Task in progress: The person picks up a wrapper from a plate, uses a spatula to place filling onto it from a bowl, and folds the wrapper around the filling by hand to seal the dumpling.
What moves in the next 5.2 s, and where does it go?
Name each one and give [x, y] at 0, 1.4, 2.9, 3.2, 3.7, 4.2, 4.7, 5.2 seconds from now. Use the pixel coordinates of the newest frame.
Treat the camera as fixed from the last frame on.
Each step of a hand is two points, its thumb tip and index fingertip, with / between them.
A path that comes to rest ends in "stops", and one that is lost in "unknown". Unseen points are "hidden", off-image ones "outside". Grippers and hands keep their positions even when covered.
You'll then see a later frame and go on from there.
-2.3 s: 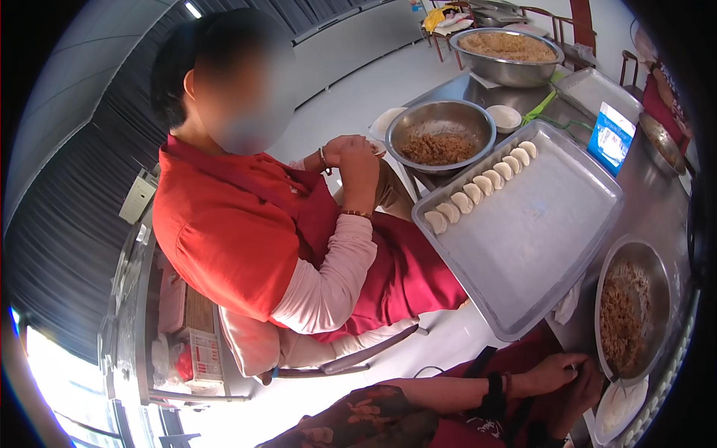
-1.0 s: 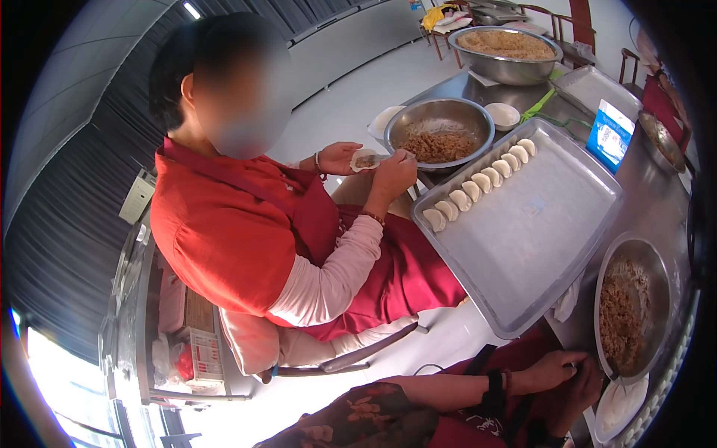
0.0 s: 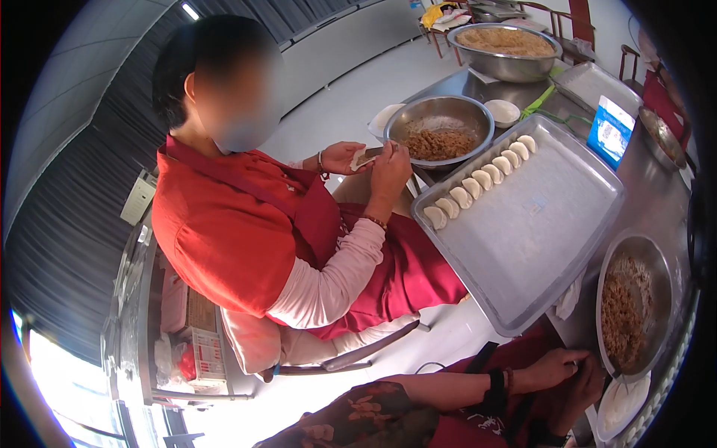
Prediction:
round white dumpling wrapper: hidden [627, 398] [572, 374] [563, 374] [558, 375] stops
left hand: [572, 369]/[588, 352] [593, 386]/[591, 388] [570, 369]/[575, 371] [569, 365]/[569, 371] [569, 364]/[569, 372] [565, 369]/[567, 375] stops

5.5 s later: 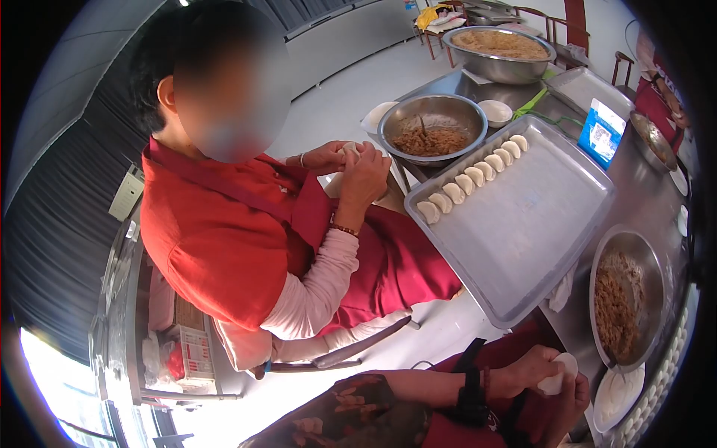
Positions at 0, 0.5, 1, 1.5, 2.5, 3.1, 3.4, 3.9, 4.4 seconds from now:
round white dumpling wrapper: [558, 373] [562, 378] [582, 374] [576, 381] [585, 360] [581, 364] [586, 363] [589, 362] [583, 361]
flat metal filling spatula: [616, 364] [616, 364] [616, 364] [616, 364] [622, 358] [645, 359] [637, 360] [633, 361] [624, 358]
left hand: [564, 365]/[566, 370] [562, 379]/[561, 378] [584, 345]/[592, 367] [581, 375]/[586, 374] [592, 348]/[592, 355] [589, 347]/[589, 360] [594, 340]/[595, 355] [599, 336]/[601, 352] [592, 334]/[594, 352]
right hand: [571, 374]/[565, 376] [575, 380]/[569, 380] [573, 392]/[582, 386] [588, 385]/[586, 378] [620, 364]/[625, 359] [654, 369]/[650, 372] [646, 363]/[641, 365] [639, 363]/[633, 362] [632, 363]/[625, 363]

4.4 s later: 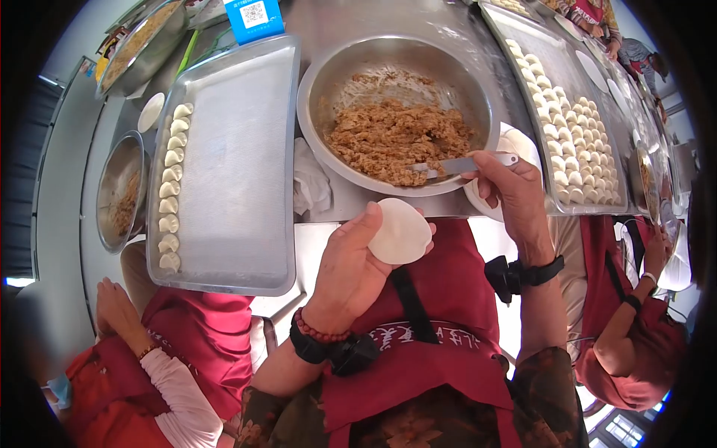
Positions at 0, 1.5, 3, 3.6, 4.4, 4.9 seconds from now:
round white dumpling wrapper: [398, 232] [382, 216] [355, 214] [351, 213] [354, 214] [344, 219]
flat metal filling spatula: [462, 165] [455, 165] [397, 261] [411, 254] [401, 258] [450, 210]
left hand: [371, 203]/[407, 205] [346, 188]/[381, 178] [302, 191]/[362, 182] [295, 193]/[356, 181] [297, 195]/[358, 181] [292, 198]/[348, 187]
right hand: [482, 157]/[472, 164] [480, 155]/[466, 165] [417, 291]/[418, 280] [428, 292]/[434, 273] [415, 289]/[416, 276] [469, 252]/[475, 242]

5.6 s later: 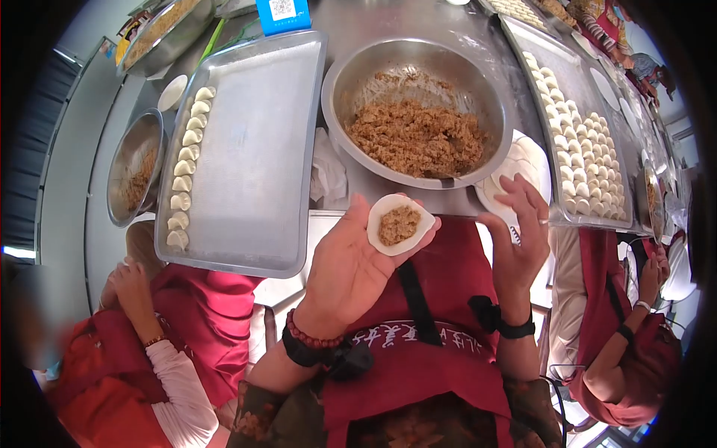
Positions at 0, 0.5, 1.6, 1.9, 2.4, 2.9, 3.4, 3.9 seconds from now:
round white dumpling wrapper: [399, 224] [417, 239] [427, 235] [426, 237] [429, 240] [435, 254] [427, 252] [435, 257]
left hand: [351, 194]/[406, 197] [371, 203]/[424, 209] [420, 245]/[430, 211] [420, 246]/[423, 209] [426, 248]/[428, 212] [444, 271]/[440, 221] [435, 252]/[436, 216] [423, 234]/[440, 230]
right hand: [482, 214]/[501, 188] [426, 269]/[431, 256] [448, 243]/[434, 214] [448, 239]/[431, 218] [447, 244]/[440, 220] [447, 251]/[445, 233] [444, 253]/[445, 244] [432, 262]/[433, 248]

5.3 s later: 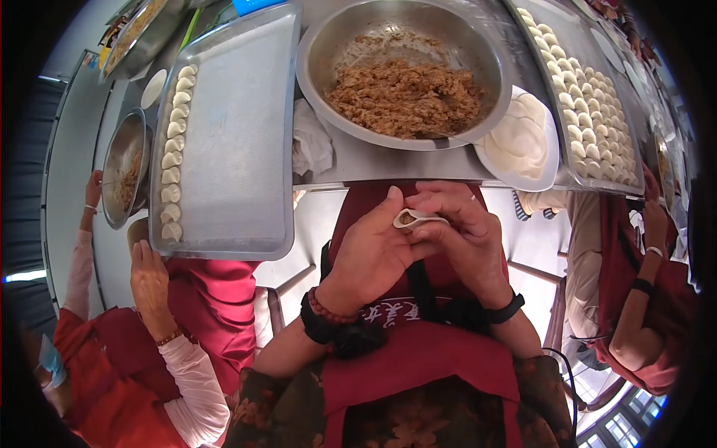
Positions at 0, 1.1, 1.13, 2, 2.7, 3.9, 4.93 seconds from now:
round white dumpling wrapper: [418, 221] [427, 223] [427, 223] [431, 230] [433, 240] [425, 225] [436, 224]
left hand: [387, 189]/[428, 194] [397, 195]/[432, 203] [399, 196]/[433, 203] [386, 181]/[439, 198] [386, 183]/[442, 198] [374, 184]/[433, 189] [406, 208]/[434, 200]
right hand: [420, 230]/[421, 214] [428, 225]/[426, 214] [427, 225]/[427, 214] [428, 228]/[420, 209] [421, 235]/[413, 223] [426, 227]/[421, 210] [432, 229]/[431, 201]

